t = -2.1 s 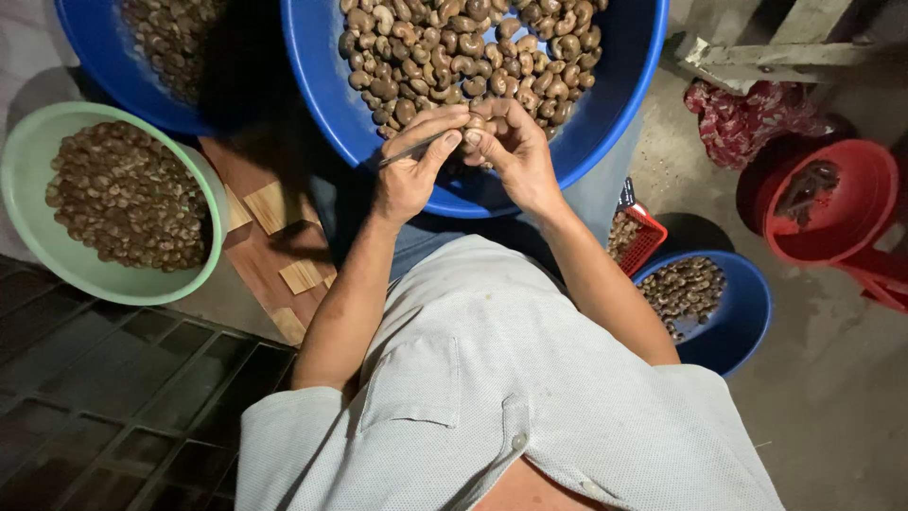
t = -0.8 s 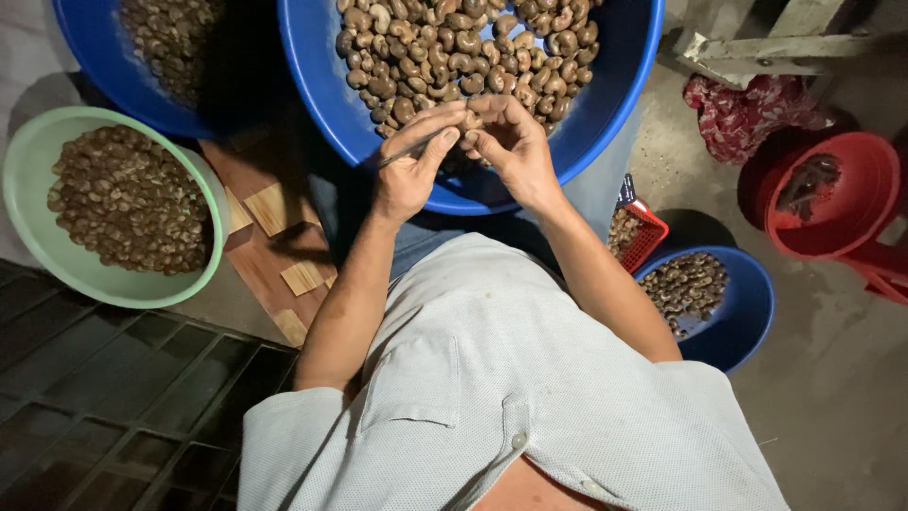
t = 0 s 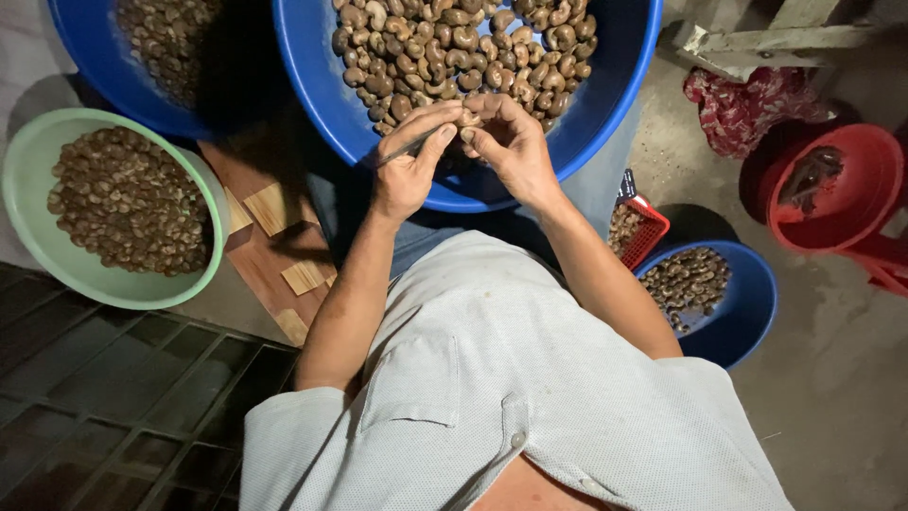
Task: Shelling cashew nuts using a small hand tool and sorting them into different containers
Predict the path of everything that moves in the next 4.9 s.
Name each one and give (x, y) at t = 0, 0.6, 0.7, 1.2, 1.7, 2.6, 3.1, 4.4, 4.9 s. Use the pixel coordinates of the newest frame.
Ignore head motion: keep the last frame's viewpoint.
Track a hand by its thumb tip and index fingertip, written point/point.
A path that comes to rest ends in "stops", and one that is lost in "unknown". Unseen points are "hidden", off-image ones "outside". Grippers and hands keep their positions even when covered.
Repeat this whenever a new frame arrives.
right hand: (466, 130)/(466, 110) (466, 127)/(467, 110) (467, 127)/(467, 113) (470, 126)/(474, 117) (720, 180)/(731, 177) (579, 99)/(573, 66) (492, 53)/(513, 42) (458, 129)/(457, 117) (462, 133)/(457, 125)

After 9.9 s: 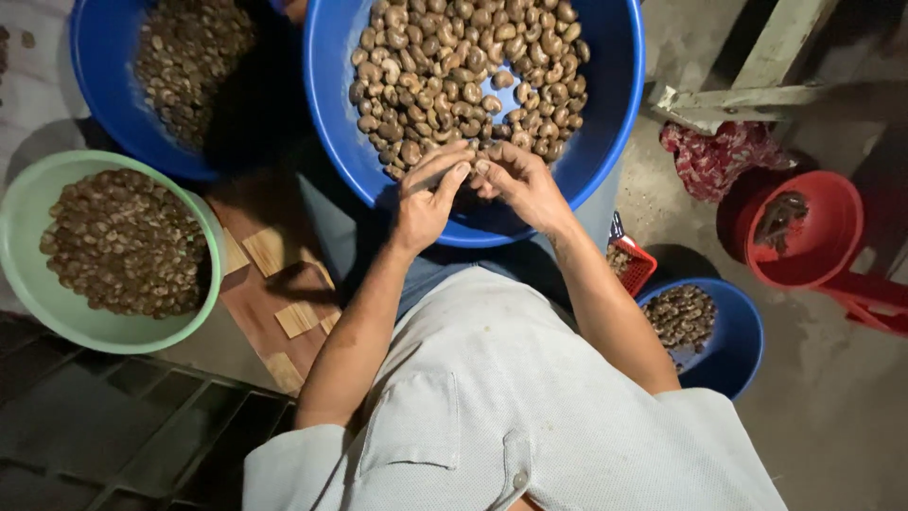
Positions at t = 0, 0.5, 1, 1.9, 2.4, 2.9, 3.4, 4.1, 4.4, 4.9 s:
small metal shelling knife: (430, 182) (427, 179) (426, 176) (422, 176) (425, 180) (433, 189) (433, 189) (442, 184) (436, 184) (447, 194)
brown cashew nuts: (478, 158) (478, 157) (479, 154) (476, 154) (477, 161) (483, 164) (485, 165) (661, 208) hidden hidden
right hand: (478, 164)/(474, 166) (479, 165)/(475, 168) (479, 162)/(475, 164) (477, 163)/(475, 163) (483, 167)/(483, 176) (489, 163)/(480, 152) (490, 171)/(482, 149) (646, 198)/(659, 194) (695, 311)/(724, 318) (660, 162)/(666, 149)

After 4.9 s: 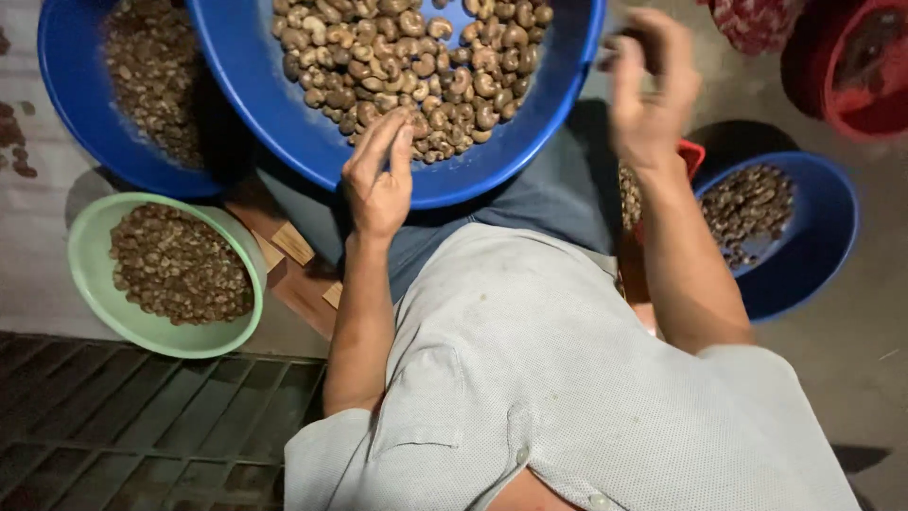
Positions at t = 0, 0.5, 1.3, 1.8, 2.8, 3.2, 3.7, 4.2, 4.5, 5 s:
small metal shelling knife: (380, 160) (373, 164) (362, 151) (365, 146) (363, 146) (357, 154) (360, 156) stops
right hand: (627, 41)/(630, 21) (457, 53)/(438, 24) (430, 114)/(423, 113) (430, 119)/(421, 108) (430, 118)/(417, 87) (428, 116)/(411, 89) (429, 127)/(416, 100) (421, 125)/(417, 112) (426, 121)/(417, 118) (427, 114)/(418, 111)

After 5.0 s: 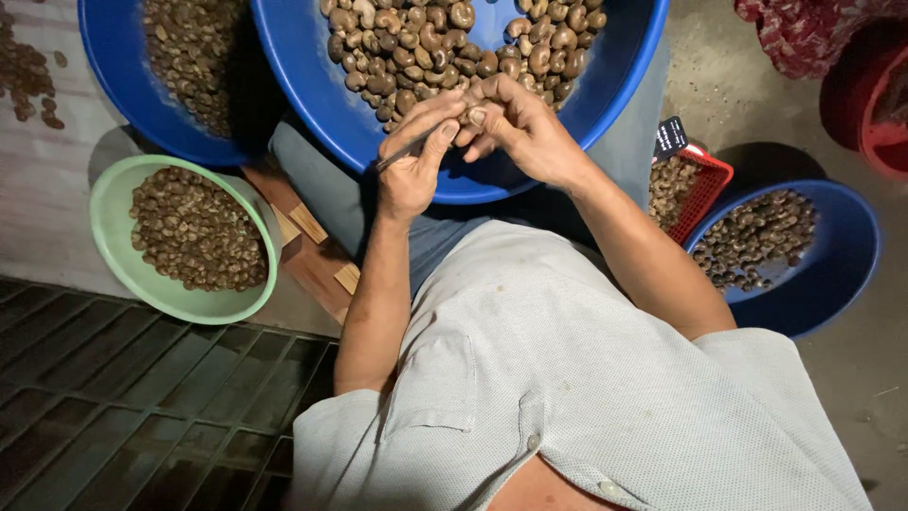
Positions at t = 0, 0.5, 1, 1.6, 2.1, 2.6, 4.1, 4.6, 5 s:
small metal shelling knife: (406, 150) (398, 146) (404, 142) (397, 144) (393, 146) (393, 146) (425, 130) stops
brown cashew nuts: (472, 108) (494, 110) hidden hidden hidden hidden hidden hidden hidden
brown cashew nuts: hidden hidden hidden hidden hidden (463, 77) (473, 104) stops
left hand: (450, 125)/(462, 107) (439, 118)/(450, 100) (442, 112)/(452, 96) (428, 119)/(439, 100) (416, 118)/(426, 97) (415, 116)/(426, 94) (448, 108)/(449, 94) (445, 108)/(448, 96) (451, 115)/(457, 99)
right hand: (477, 111)/(467, 106) (484, 107)/(484, 103) (756, 137)/(749, 143) (742, 75)/(754, 53) (477, 18)/outside (466, 79)/(460, 62) (479, 94)/(481, 82) (476, 95)/(471, 81) (476, 99)/(466, 73)

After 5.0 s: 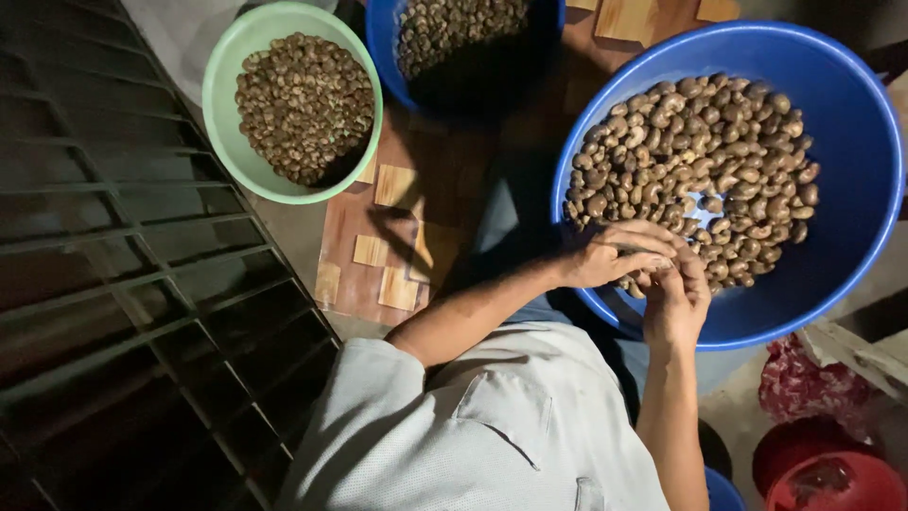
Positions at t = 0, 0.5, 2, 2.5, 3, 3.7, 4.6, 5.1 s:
small metal shelling knife: (630, 251) (630, 246) (641, 246) (642, 237) hidden hidden hidden (636, 241)
brown cashew nuts: (668, 265) (669, 260) (758, 338) hidden hidden hidden hidden hidden
left hand: (662, 259)/(675, 255) (664, 258)/(675, 253) (682, 244)/(694, 244) (684, 243)/(691, 254) (711, 354)/(660, 373) (581, 327)/(570, 333) (477, 348)/(450, 346) (654, 214)/(662, 228)
right hand: (666, 260)/(672, 240) (672, 260)/(676, 236) (772, 337)/(774, 325) (722, 489)/(728, 507) (821, 353)/(848, 342) (676, 232)/(682, 207) (670, 255)/(686, 251) (711, 275)/(712, 251)

